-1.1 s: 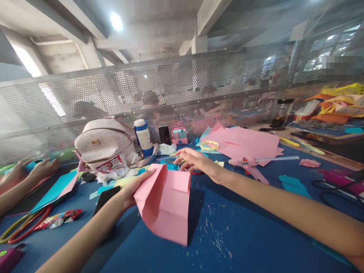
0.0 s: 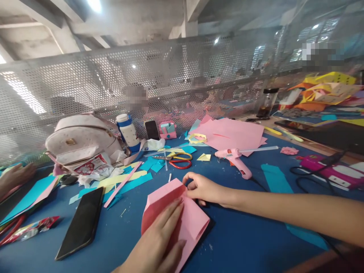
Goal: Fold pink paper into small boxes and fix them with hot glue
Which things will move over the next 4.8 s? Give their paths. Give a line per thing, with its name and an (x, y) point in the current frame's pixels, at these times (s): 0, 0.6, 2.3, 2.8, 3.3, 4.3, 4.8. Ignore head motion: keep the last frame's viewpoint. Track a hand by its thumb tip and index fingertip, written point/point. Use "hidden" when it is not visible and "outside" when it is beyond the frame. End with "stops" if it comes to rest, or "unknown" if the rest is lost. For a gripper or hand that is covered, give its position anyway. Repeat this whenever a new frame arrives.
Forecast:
folded pink paper box: (175, 221) (176, 218) (175, 192) (173, 197) (174, 201) (157, 203) (156, 202)
left hand: (182, 245)/(187, 206) (177, 221)/(186, 205) unknown
right hand: (184, 195)/(183, 185) (193, 193)/(192, 198) (199, 193)/(187, 182) (198, 200)/(193, 200) (197, 185)/(181, 183) (184, 189)/(174, 184) (185, 190)/(171, 189)

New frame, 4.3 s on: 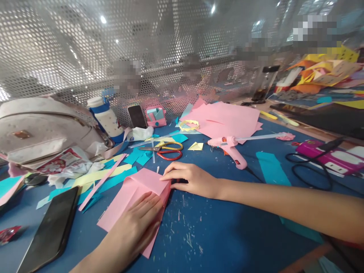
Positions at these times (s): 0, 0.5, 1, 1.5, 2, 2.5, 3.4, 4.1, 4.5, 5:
folded pink paper box: (138, 206) (138, 205) (137, 205) (137, 206) (139, 206) (137, 207) (137, 207) (139, 208) (135, 206) (129, 209)
left hand: (155, 217)/(169, 202) (162, 226)/(170, 210) (154, 226)/(164, 210) (154, 224)/(163, 209) (152, 218)/(164, 208) (149, 222)/(163, 209) (148, 223)/(165, 209) (135, 208)/(147, 204) (126, 215)/(138, 215) (122, 242)/(139, 232)
right hand: (172, 186)/(160, 181) (173, 188)/(156, 187) (172, 186)/(156, 180) (171, 189)/(158, 179) (173, 216)/(170, 205) (170, 202)/(161, 202) (172, 188)/(162, 184) (166, 194)/(152, 188) (150, 238)/(140, 234) (155, 259)/(141, 242)

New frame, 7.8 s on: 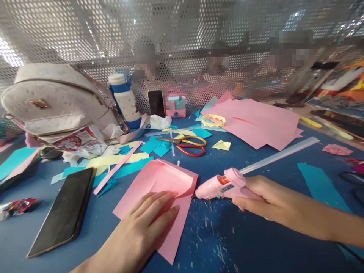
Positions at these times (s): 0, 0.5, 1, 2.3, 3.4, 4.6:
pink hot glue gun: (229, 187) (232, 187) (226, 194) (212, 210) (232, 198) (264, 166)
left hand: (165, 224)/(181, 209) (165, 226)/(182, 209) (166, 224)/(179, 212) (164, 226)/(173, 217) (165, 224)/(175, 215) (169, 235)/(185, 219)
right hand: (235, 201)/(221, 179) (236, 202)/(212, 185) (231, 211)/(207, 189) (217, 220)/(202, 207) (235, 213)/(208, 191) (263, 174)/(255, 180)

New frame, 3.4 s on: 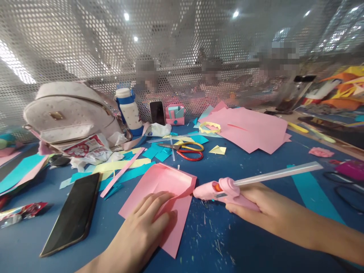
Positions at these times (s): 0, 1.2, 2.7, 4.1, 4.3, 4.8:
pink hot glue gun: (224, 192) (251, 166) (254, 159) stops
left hand: (168, 221)/(177, 212) (172, 228)/(186, 215) (173, 225)/(191, 209) (174, 224)/(193, 212) (175, 224)/(194, 212) (171, 222)/(192, 211)
right hand: (227, 205)/(204, 188) (250, 173)/(246, 179) (286, 186)/(281, 181) (198, 188)/(202, 186) (196, 182)/(200, 185) (195, 184)/(200, 186)

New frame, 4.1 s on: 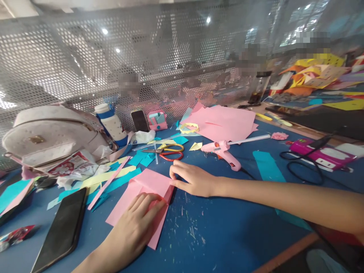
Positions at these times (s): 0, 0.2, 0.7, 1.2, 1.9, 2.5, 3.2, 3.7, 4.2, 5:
folded pink paper box: (143, 203) (144, 202) (144, 203) (145, 204) (159, 228) (166, 231) (167, 231) (168, 237) stops
left hand: (152, 218)/(169, 205) (153, 218)/(169, 205) (150, 218)/(168, 204) (141, 194)/(146, 165) (144, 209)/(155, 187) (155, 241)/(168, 227) (188, 243)/(182, 217) (185, 246)/(181, 223) (181, 243)/(181, 223) (179, 241)/(181, 221)
right hand: (171, 183)/(175, 182) (170, 179)/(175, 181) (169, 180)/(175, 182) (169, 179)/(173, 180) (173, 164)/(156, 164) (180, 199)/(178, 203) (183, 203)/(176, 206) (178, 200)/(180, 209) (179, 199)/(178, 207) (187, 197)/(184, 202)

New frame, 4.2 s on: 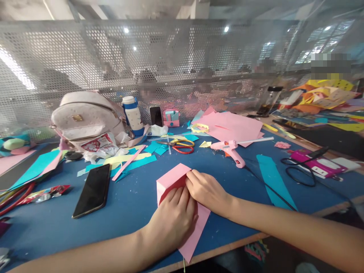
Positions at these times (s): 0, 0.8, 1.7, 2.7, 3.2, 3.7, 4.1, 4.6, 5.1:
left hand: (194, 210)/(193, 198) (193, 208)/(194, 196) (194, 209)/(195, 193) (189, 209)/(194, 198) (188, 210)/(194, 196) (187, 210)/(194, 197) (187, 210)/(192, 201) (187, 210)/(194, 200) (186, 195)/(188, 191)
right hand: (193, 180)/(191, 187) (198, 180)/(195, 184) (196, 181)/(193, 184) (198, 181)/(195, 185) (198, 182)/(194, 186) (199, 181)/(194, 185) (202, 182)/(196, 183) (215, 187)/(197, 178) (209, 179)/(207, 183)

